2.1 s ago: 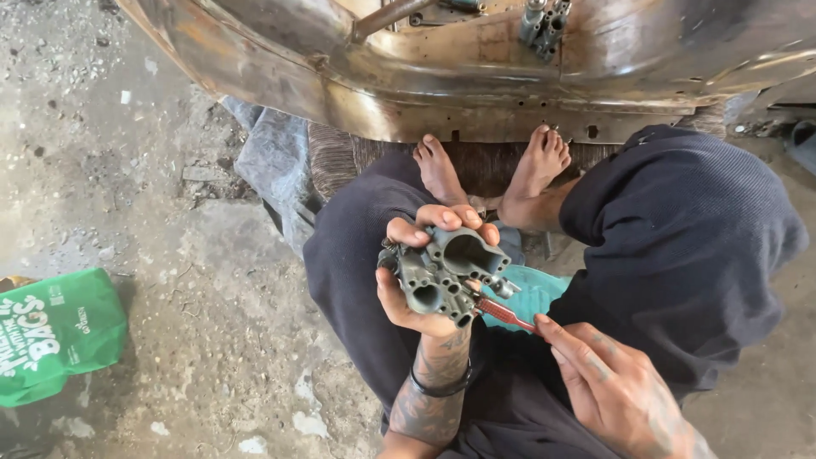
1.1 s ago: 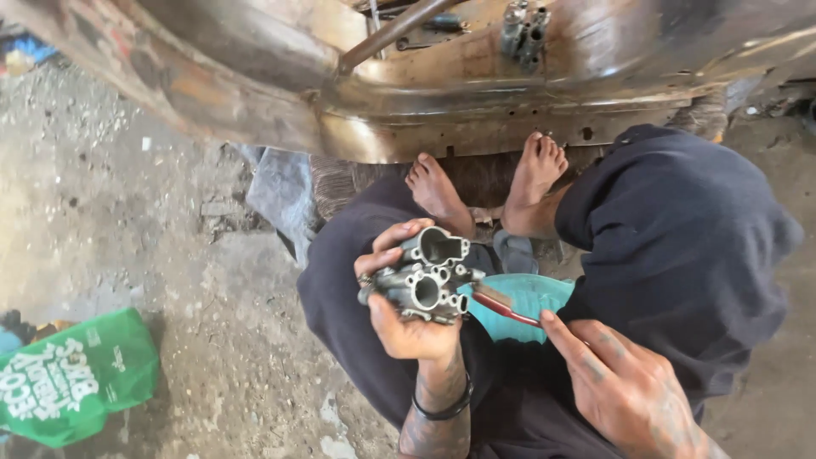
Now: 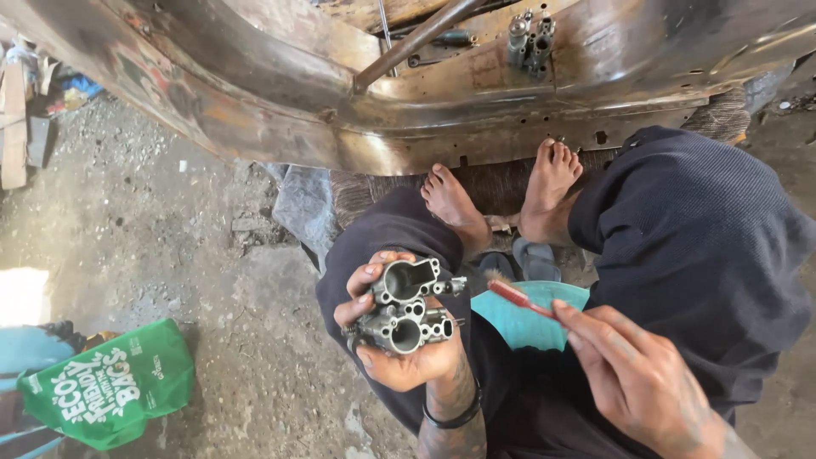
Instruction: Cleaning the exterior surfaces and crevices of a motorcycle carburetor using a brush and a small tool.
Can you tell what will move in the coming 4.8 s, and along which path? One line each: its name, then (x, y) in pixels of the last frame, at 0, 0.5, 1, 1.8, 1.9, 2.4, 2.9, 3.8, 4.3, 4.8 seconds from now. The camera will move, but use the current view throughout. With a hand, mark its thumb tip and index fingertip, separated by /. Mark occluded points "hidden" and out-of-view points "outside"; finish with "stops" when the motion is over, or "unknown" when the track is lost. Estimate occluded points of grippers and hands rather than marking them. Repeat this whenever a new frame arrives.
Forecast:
grey metal carburetor body: (405, 306) (400, 307) (388, 312) (405, 318) (403, 314) (400, 308) (409, 313) (411, 300) (416, 298) (433, 304)
red-handled brush: (548, 314) (487, 324) (495, 329) (485, 325) (485, 322) (515, 322) (539, 281) (486, 323) (484, 324) (505, 344)
left hand: (361, 350)/(372, 306) (362, 357)/(368, 312) (346, 354)/(353, 315) (357, 357)/(373, 315) (357, 353)/(374, 311) (352, 335)/(376, 298) (353, 333)/(378, 300) (354, 323)/(380, 288) (359, 307)/(386, 282) (376, 297)/(408, 278)
right hand: (576, 341)/(559, 301) (509, 348)/(492, 309) (522, 351)/(503, 316) (531, 337)/(495, 313) (537, 337)/(496, 311) (547, 338)/(529, 310) (559, 306)/(544, 271) (526, 333)/(493, 310) (510, 352)/(491, 314) (532, 367)/(510, 344)

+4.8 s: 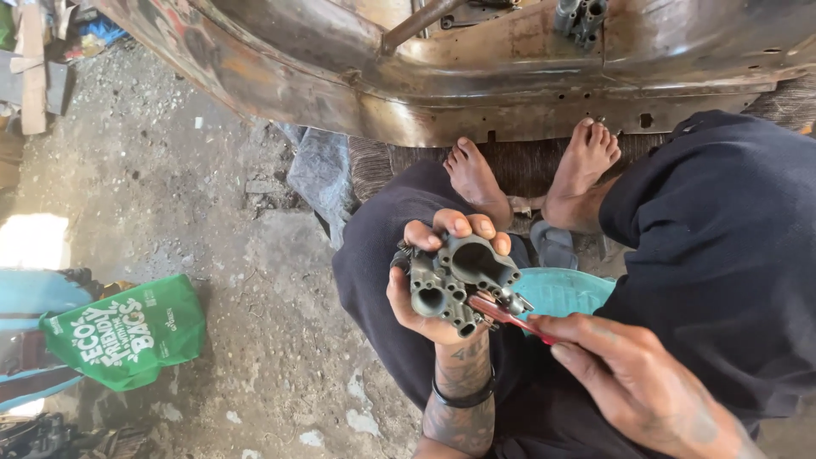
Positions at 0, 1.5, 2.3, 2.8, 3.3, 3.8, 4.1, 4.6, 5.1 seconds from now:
grey metal carburetor body: (459, 282) (461, 264) (461, 262) (458, 260) (456, 258) (451, 262) (453, 258) (450, 255) (451, 277)
red-handled brush: (528, 328) (548, 329) (555, 343) (555, 332) (576, 303) (574, 324) (579, 316) (580, 308) (559, 270)
left hand: (398, 268)/(435, 252) (398, 253)/(435, 234) (402, 259)/(436, 234) (400, 258)/(434, 235) (390, 250)/(428, 225) (386, 257)/(422, 228) (388, 258)/(426, 233) (388, 261)/(422, 233) (387, 294)/(423, 260)
right hand: (555, 354)/(533, 328) (579, 359)/(559, 317) (575, 371)/(555, 342) (579, 358)/(559, 321) (597, 327)/(583, 293) (592, 344)/(576, 313) (607, 339)/(591, 308) (608, 334)/(592, 301) (535, 303)/(538, 279)

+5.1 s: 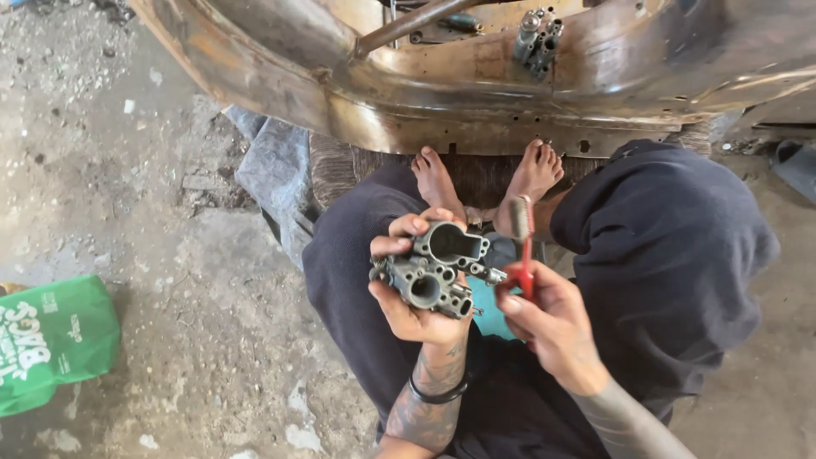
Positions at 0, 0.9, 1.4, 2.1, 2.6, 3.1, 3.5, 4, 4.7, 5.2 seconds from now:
grey metal carburetor body: (436, 268) (436, 279) (436, 278) (457, 303) (416, 277) (340, 243) (387, 199) (384, 204) (384, 206) (391, 205)
red-handled brush: (524, 270) (522, 274) (519, 271) (528, 274) (509, 276) (503, 165) (487, 124) stops
left hand: (373, 284)/(410, 251) (368, 297)/(411, 262) (373, 310)/(408, 268) (415, 360)/(431, 297) (351, 303)/(389, 260) (284, 249)/(313, 216) (357, 194)/(371, 182) (357, 196)/(375, 184) (354, 204)/(375, 186) (361, 207)/(380, 185)
right hand: (503, 300)/(504, 278) (493, 299)/(504, 301) (490, 289)/(502, 296) (504, 291)/(515, 308) (484, 292)/(497, 300) (503, 170)/(507, 163) (490, 127)/(487, 115) (486, 137)/(488, 111) (546, 24)/(543, 21) (524, 13)/(518, 19)

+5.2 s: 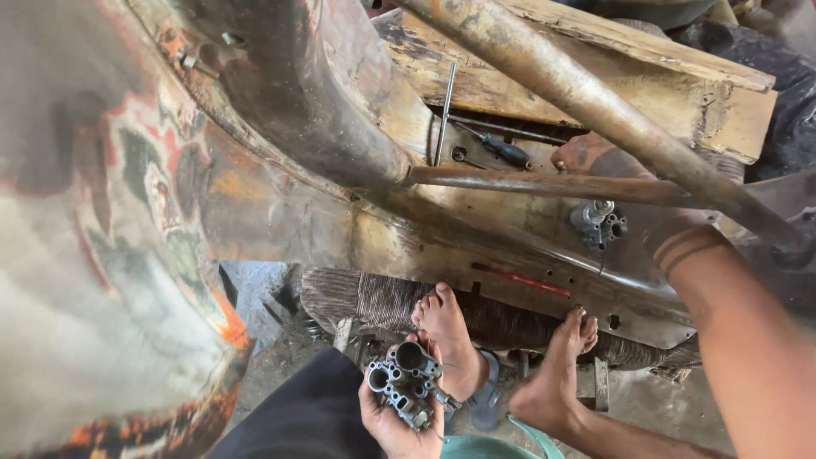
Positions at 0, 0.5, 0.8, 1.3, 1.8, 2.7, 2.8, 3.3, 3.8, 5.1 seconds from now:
grey metal carburetor body: (405, 382) outside outside outside outside outside outside outside outside outside
short flathead screwdriver: hidden (568, 219) (612, 410) outside outside outside outside outside outside outside
left hand: (368, 377)/(395, 349) (362, 458)/(412, 436) outside outside outside outside outside outside outside outside
right hand: (572, 170)/(562, 169) (571, 235)/(566, 197) (619, 443)/(612, 417) outside outside outside outside outside outside outside

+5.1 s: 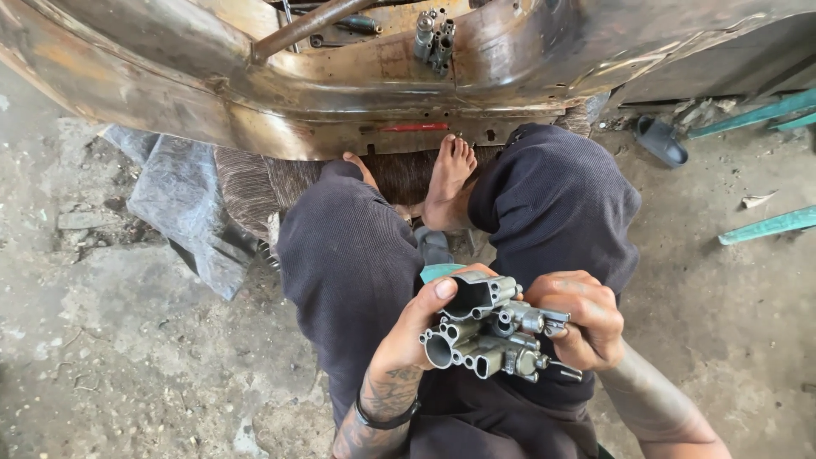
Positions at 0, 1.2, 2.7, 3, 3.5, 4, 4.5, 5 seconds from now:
grey metal carburetor body: (487, 328) (479, 314) (496, 321) (497, 331) (488, 326) (499, 332) (498, 325) (508, 329)
short flathead screwdriver: (555, 330) (556, 311) (565, 318) (554, 334) (541, 317) (558, 331) (562, 325) (574, 327)
left hand: (459, 278)/(510, 272) (446, 266)/(500, 273) (484, 290)/(519, 292) (490, 290)/(530, 299) (479, 283)/(523, 287) (483, 297)/(519, 302) (485, 299)/(518, 300) (489, 302)/(519, 299)
right hand: (558, 326)/(529, 316) (537, 312)/(546, 298) (568, 337)/(562, 300) (555, 329)/(544, 304) (546, 324)/(532, 302) (564, 328)/(539, 324) (562, 323)/(540, 323) (577, 329)/(552, 333)

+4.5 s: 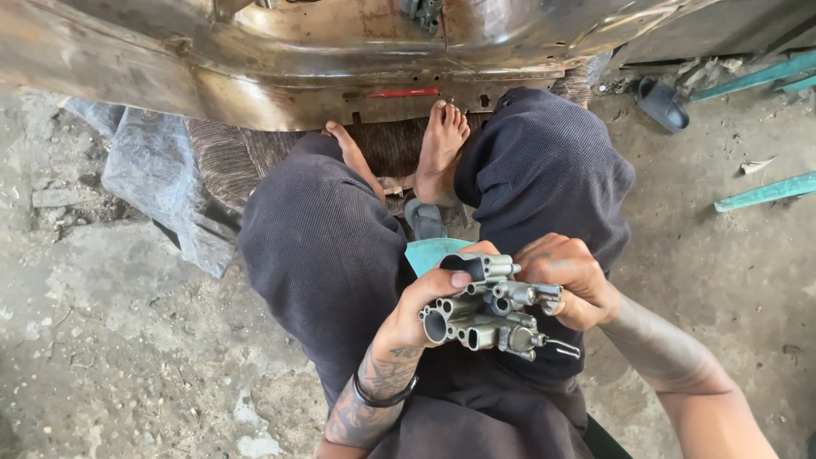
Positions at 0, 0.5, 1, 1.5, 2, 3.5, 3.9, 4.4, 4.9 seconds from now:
grey metal carburetor body: (485, 306) (495, 310) (506, 306) (491, 296) (481, 290) (491, 331) (496, 326) (500, 337) (501, 339)
short flathead screwdriver: (551, 306) (564, 308) (573, 299) (554, 291) (549, 289) (557, 313) (552, 309) (566, 338) (575, 339)
left hand: (471, 279)/(506, 279) (475, 282)/(507, 277) (483, 281)/(508, 271) (475, 272)/(494, 273) (464, 270)/(480, 269) (471, 310)/(478, 314) (475, 301)/(481, 312) (479, 317)/(487, 319) (478, 319)/(491, 322)
right hand: (551, 305)/(529, 303) (567, 312)/(541, 313) (580, 309)/(546, 316) (549, 316)/(535, 307) (533, 312)/(531, 283) (564, 337)/(522, 317) (556, 330)/(527, 313) (577, 341)/(555, 305) (594, 353)/(566, 301)

